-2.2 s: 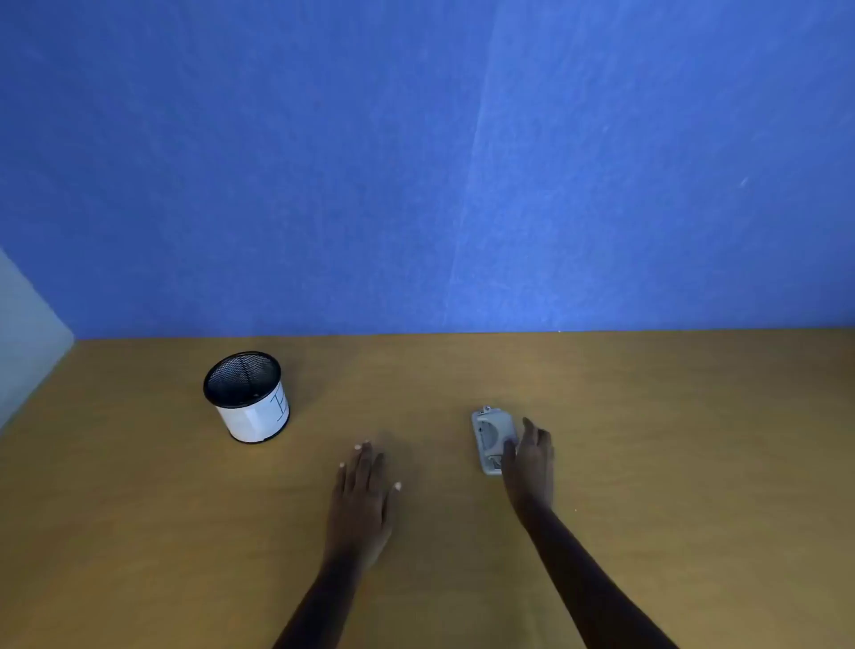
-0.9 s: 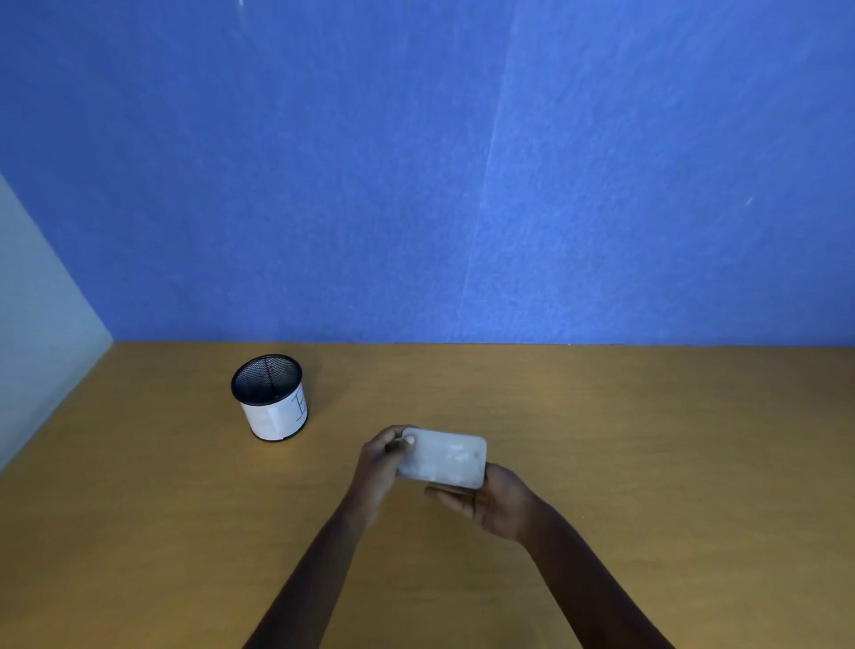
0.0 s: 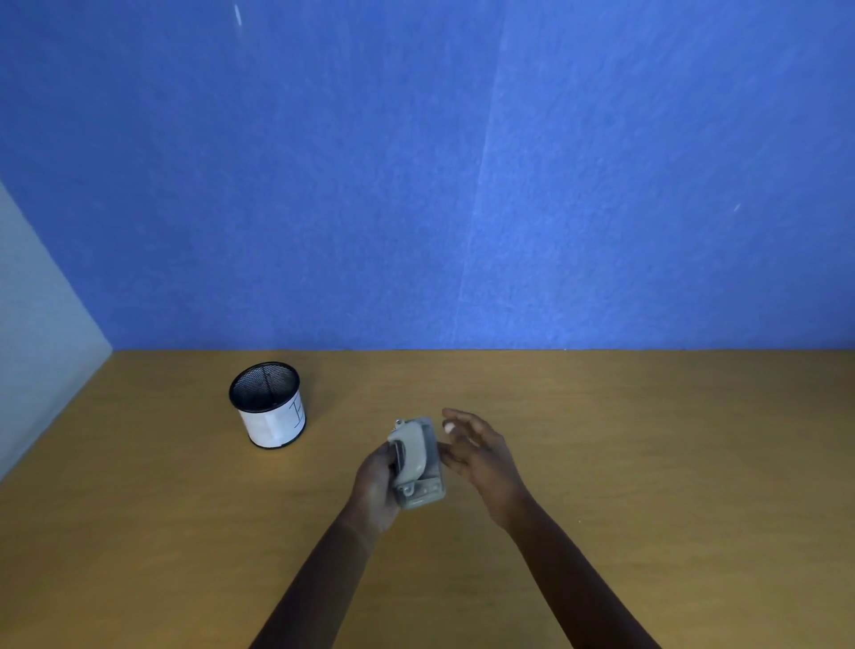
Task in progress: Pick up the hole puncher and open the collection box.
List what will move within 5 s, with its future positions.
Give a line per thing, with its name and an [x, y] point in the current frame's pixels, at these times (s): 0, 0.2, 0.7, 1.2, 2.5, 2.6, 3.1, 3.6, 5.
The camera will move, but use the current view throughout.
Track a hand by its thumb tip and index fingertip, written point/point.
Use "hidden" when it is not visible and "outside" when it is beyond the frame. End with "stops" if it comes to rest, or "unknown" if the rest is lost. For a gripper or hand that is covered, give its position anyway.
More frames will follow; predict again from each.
grey hole puncher: [417, 462] [425, 464] [430, 466] [402, 445] [425, 460] [424, 460] [435, 436] [433, 433] [463, 424]
left hand: [400, 441]/[424, 442] [412, 440]/[436, 439] [418, 446]/[435, 433] [384, 431]/[399, 423] [394, 432]/[421, 441] [394, 432]/[422, 441] [412, 443]/[437, 436] [415, 432]/[440, 430] [404, 418]/[444, 419]
right hand: [447, 429]/[438, 413] [442, 418]/[425, 438] [446, 419]/[434, 435] [437, 458]/[413, 457] [428, 434]/[418, 441] [429, 433]/[417, 439] [444, 418]/[428, 421] [448, 413]/[433, 421] [466, 423]/[441, 429]

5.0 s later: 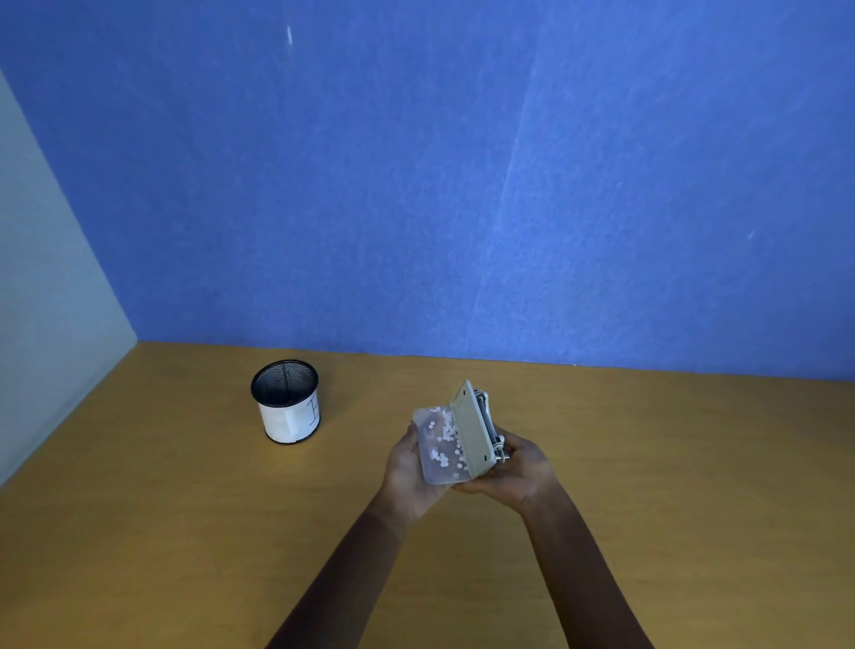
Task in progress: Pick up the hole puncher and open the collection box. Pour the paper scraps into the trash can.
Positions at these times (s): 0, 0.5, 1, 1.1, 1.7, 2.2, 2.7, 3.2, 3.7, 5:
grey hole puncher: [478, 428] [488, 424] [486, 463] [487, 467] [489, 475] [491, 462] stops
translucent plastic collection tray: [440, 446] [433, 441] [418, 443] [417, 444] [419, 442] [420, 436] [416, 429] [404, 419] [363, 402] [294, 373]
left hand: [419, 421]/[458, 424] [410, 414]/[447, 417] [395, 420]/[427, 418] [398, 414]/[426, 418] [401, 420]/[428, 420] [401, 413]/[426, 414] [407, 409]/[415, 418] [338, 429]/[321, 418] [311, 415]/[237, 399] [308, 398]/[264, 381]
right hand: [480, 429]/[456, 433] [493, 422]/[471, 426] [495, 449]/[486, 460] [497, 452]/[489, 461] [501, 460]/[491, 466] [499, 440]/[509, 428] [435, 427]/[407, 436] [419, 413]/[392, 424] [374, 396]/[355, 406] [297, 352]/[299, 361]

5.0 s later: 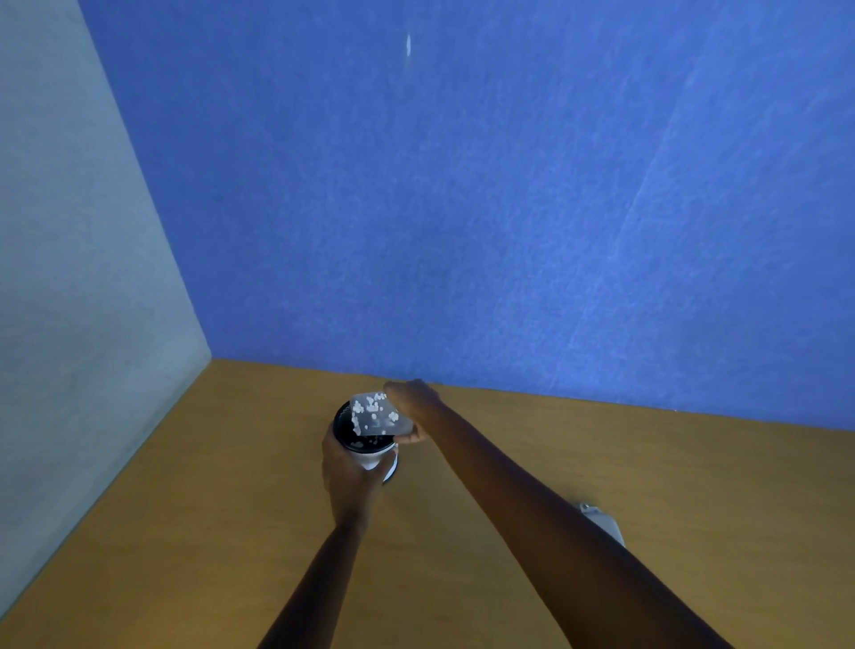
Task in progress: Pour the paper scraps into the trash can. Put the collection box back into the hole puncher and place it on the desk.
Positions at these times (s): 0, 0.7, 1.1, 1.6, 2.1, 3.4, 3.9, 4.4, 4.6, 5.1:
grey hole puncher: [604, 527] [604, 527] [604, 527] [604, 527] [604, 527] [604, 527] [594, 550] [590, 545] [560, 526] [520, 532]
translucent plastic collection tray: [381, 415] [379, 420] [368, 423] [368, 415] [385, 415] [460, 494] [472, 511] [484, 527] [499, 537] [499, 539]
left hand: [399, 448]/[345, 419] [401, 450]/[343, 418] [400, 448]/[344, 418] [402, 446]/[347, 412] [399, 449]/[344, 415] [426, 470]/[482, 475] unknown
right hand: [386, 393]/[385, 401] [377, 394]/[380, 411] [388, 408]/[375, 407] [390, 408]/[394, 411] [402, 422]/[404, 399] [463, 523]/[464, 502] [602, 529]/[601, 502] [598, 537]/[596, 533] [571, 520]/[563, 521] [531, 518]/[523, 511]

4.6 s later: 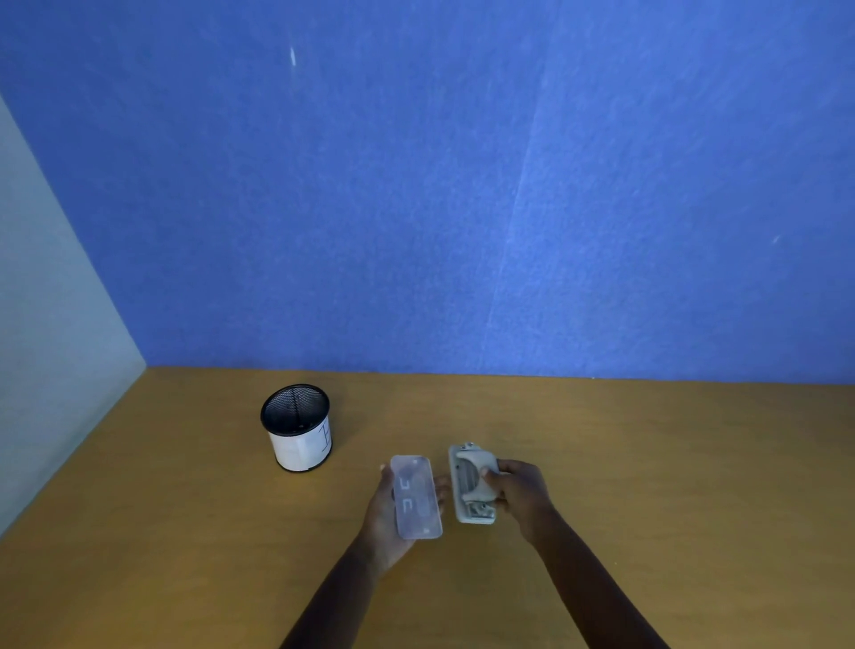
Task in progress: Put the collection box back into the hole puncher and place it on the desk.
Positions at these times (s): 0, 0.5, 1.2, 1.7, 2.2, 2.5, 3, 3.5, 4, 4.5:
grey hole puncher: [474, 483] [434, 490] [434, 484] [433, 487] [425, 495] [427, 502] [435, 504] [448, 505] [451, 506] [437, 497]
left hand: [406, 449]/[437, 465] [401, 457]/[447, 463] [400, 452]/[446, 459] [399, 453]/[445, 457] [402, 450]/[446, 469] [406, 464]/[435, 474] [416, 459]/[445, 478] [428, 461]/[455, 476] [435, 459]/[455, 479] [410, 455]/[432, 467]
right hand: [484, 477]/[480, 480] [443, 477]/[440, 473] [443, 476]/[437, 467] [440, 477]/[433, 468] [427, 491]/[426, 481] [426, 473]/[425, 488] [449, 465]/[443, 469] [455, 464]/[447, 469] [458, 466]/[457, 468] [458, 505]/[448, 497]

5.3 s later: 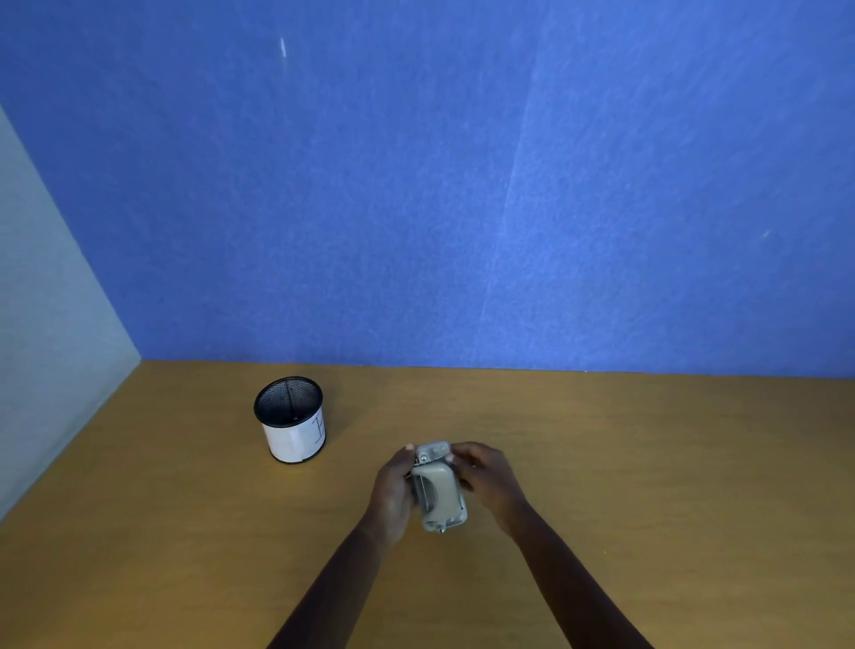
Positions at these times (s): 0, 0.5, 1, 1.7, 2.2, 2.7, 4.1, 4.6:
grey hole puncher: [438, 487] [444, 481] [447, 486] [464, 454] [467, 451] [462, 465] [507, 488] [508, 489]
left hand: [415, 446]/[443, 456] [440, 445]/[447, 456] [426, 445]/[442, 461] [439, 466]/[455, 454] [442, 482]/[453, 478] [435, 460]/[450, 462] [411, 495]/[403, 465] [407, 522]/[393, 496]
right hand: [447, 460]/[440, 456] [450, 450]/[443, 444] [453, 450]/[444, 447] [475, 473]/[460, 455] [479, 465]/[468, 452] [483, 480]/[466, 459] [522, 483]/[516, 476] [523, 475]/[529, 463]

